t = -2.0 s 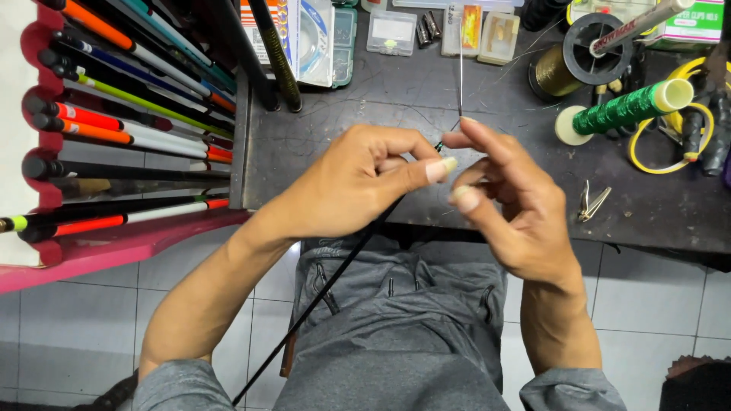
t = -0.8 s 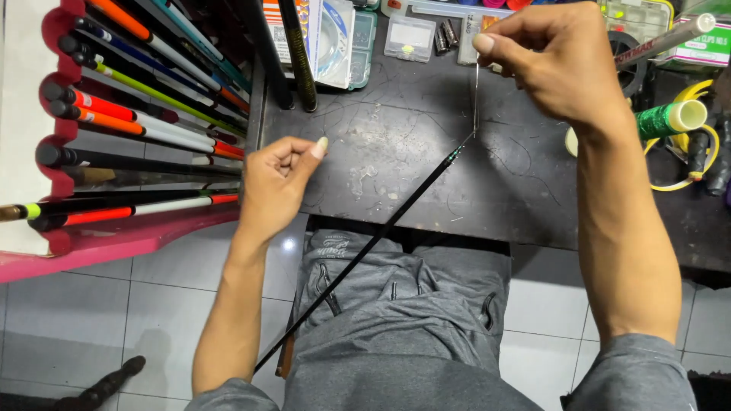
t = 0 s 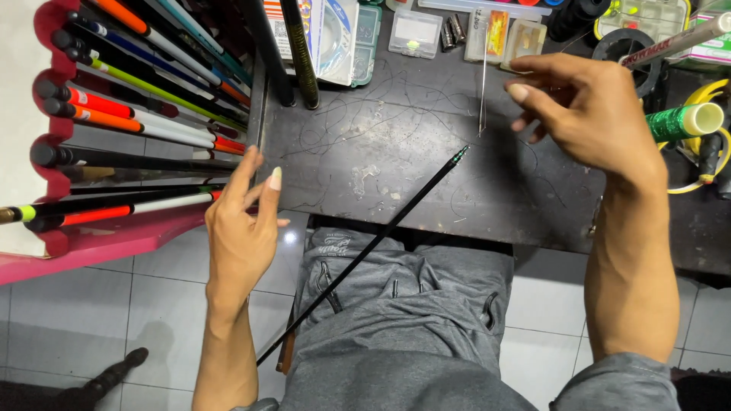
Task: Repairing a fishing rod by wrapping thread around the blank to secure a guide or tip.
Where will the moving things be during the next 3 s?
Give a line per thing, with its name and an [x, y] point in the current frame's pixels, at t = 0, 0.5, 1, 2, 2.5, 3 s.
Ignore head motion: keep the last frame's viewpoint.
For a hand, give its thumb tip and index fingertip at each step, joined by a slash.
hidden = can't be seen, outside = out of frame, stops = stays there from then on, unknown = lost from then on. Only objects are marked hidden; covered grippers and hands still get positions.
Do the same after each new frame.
left hand: [277, 182]/[253, 146] [302, 229]/[297, 216] [314, 251]/[315, 243] [376, 303]/[378, 285] [420, 312]/[420, 292] [477, 327]/[476, 335]
right hand: [510, 91]/[506, 74] [568, 183]/[565, 203] [478, 257]/[475, 245] [514, 308]/[510, 305] [568, 310]/[561, 315] [658, 278]/[649, 283]

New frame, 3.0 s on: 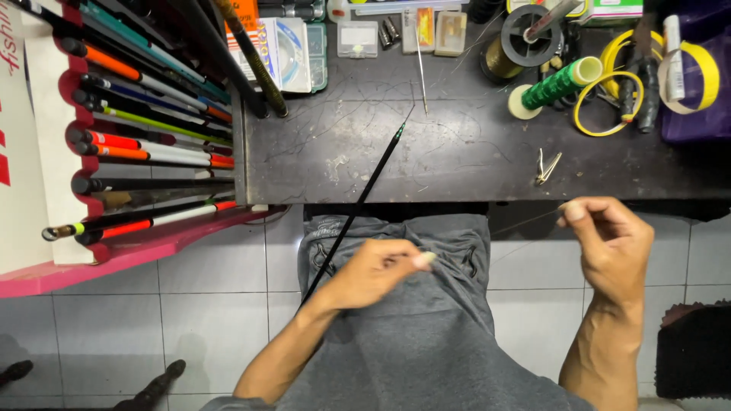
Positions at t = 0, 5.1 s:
left hand: [427, 262]/[431, 271] [509, 158]/[503, 161]
right hand: [569, 204]/[565, 209] [687, 175]/[693, 159]

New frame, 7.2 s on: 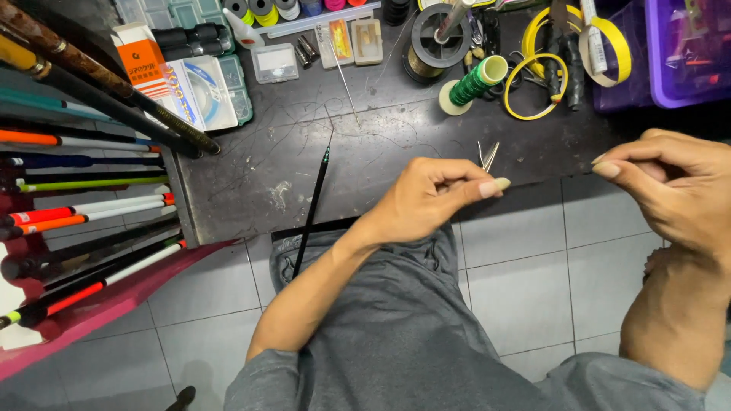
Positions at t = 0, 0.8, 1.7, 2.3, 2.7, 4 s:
metal nail clipper: [488, 158] [488, 158] [488, 158] [484, 127] [490, 129] [486, 137]
left hand: [495, 188]/[502, 195] [409, 154]/[410, 164] [432, 141]/[423, 151] [428, 151]/[425, 154] [434, 145]/[432, 148] [370, 319]/[365, 303]
right hand: [595, 156]/[601, 156] [654, 126]/[660, 128] [541, 152]/[554, 146] [484, 139]/[489, 139] [487, 139]/[494, 129] [397, 174]/[403, 170]

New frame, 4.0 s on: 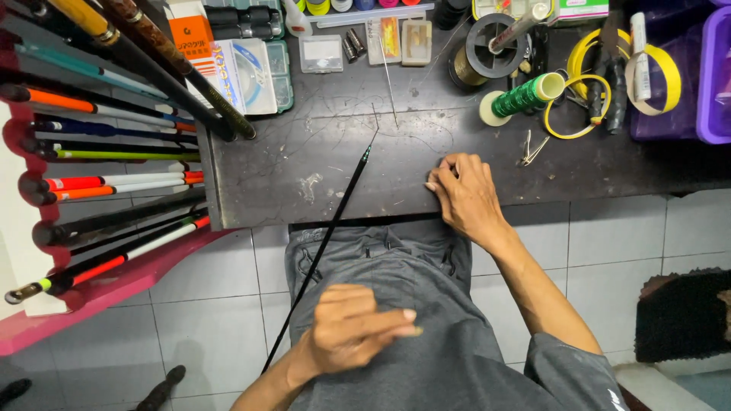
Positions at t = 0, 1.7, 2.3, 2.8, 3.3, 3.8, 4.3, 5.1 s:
left hand: [415, 328]/[412, 312] [314, 328]/[313, 319] [379, 350]/[376, 341] [418, 349]/[409, 339] [418, 339]/[411, 332] [350, 227]/[354, 221] [347, 214]/[350, 211] [285, 183]/[289, 179]

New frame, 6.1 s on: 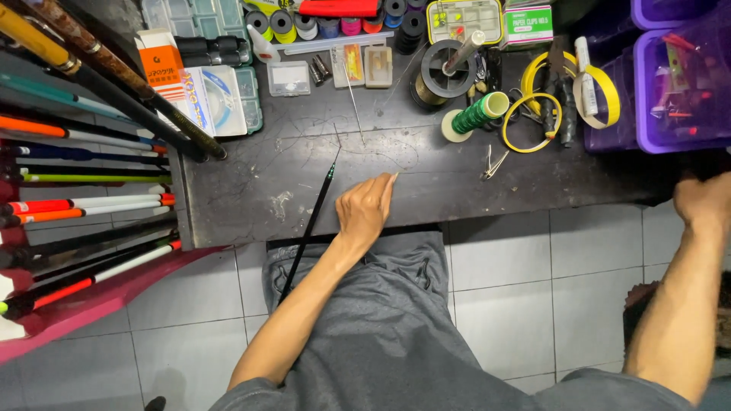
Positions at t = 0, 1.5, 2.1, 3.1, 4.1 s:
metal nail clipper: [493, 164] [497, 146] [491, 135] [484, 141] [484, 141]
green metallic thread spool: [474, 115] [474, 115] [474, 115] [480, 159] [486, 158]
left hand: [394, 179]/[390, 181] [396, 189]/[397, 190] [392, 184]/[393, 184] [388, 179]/[388, 180] [401, 203]/[393, 180]
right hand: [687, 165]/[701, 151] [505, 142]/[510, 144] [514, 126]/[517, 123] [486, 164]/[507, 137] [476, 183]/[513, 135]

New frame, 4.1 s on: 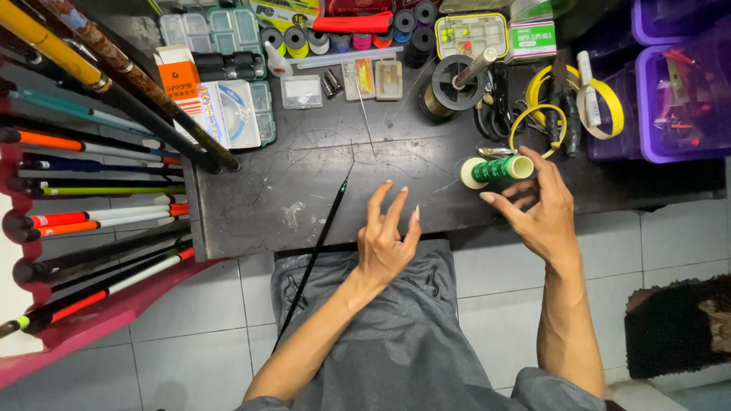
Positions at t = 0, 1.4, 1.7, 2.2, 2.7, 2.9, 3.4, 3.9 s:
left hand: [414, 215]/[406, 192] [362, 343]/[337, 346] [415, 270]/[406, 264] [453, 193]/[451, 183] [422, 217]/[423, 215] [378, 261]/[381, 259] [329, 301]/[338, 292] [345, 341]/[344, 324]
right hand: [487, 194]/[523, 147] [443, 259]/[444, 243] [483, 218]/[500, 204] [470, 183]/[501, 162] [469, 182]/[490, 161] [472, 184]/[490, 162] [477, 181]/[487, 157] [493, 189]/[513, 175]

